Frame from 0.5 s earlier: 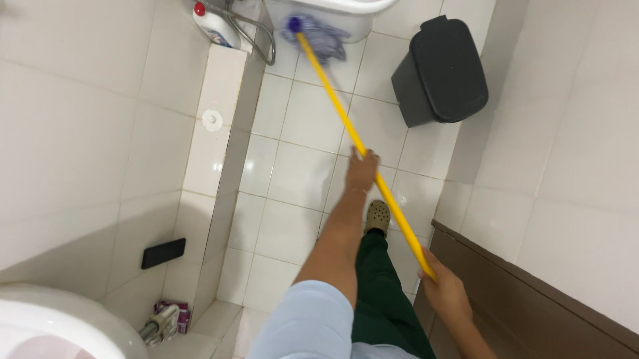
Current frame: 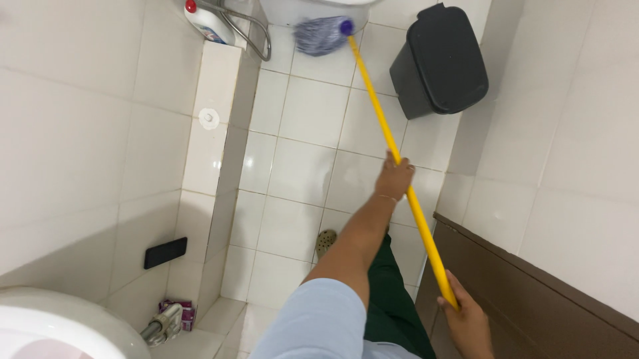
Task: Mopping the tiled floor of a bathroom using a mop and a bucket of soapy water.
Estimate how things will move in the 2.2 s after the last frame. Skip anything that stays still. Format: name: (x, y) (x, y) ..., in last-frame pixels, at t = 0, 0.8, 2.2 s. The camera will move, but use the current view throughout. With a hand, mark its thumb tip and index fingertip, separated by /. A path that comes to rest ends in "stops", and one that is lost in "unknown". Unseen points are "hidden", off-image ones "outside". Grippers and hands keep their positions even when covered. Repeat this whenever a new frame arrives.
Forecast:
yellow-handled string mop: (391, 145) (334, 119) (350, 168)
left hand: (403, 177)/(408, 167) (354, 156)/(354, 143) (405, 194)/(400, 178)
right hand: (437, 300)/(446, 272) (397, 256)/(402, 227) (522, 264)/(486, 228)

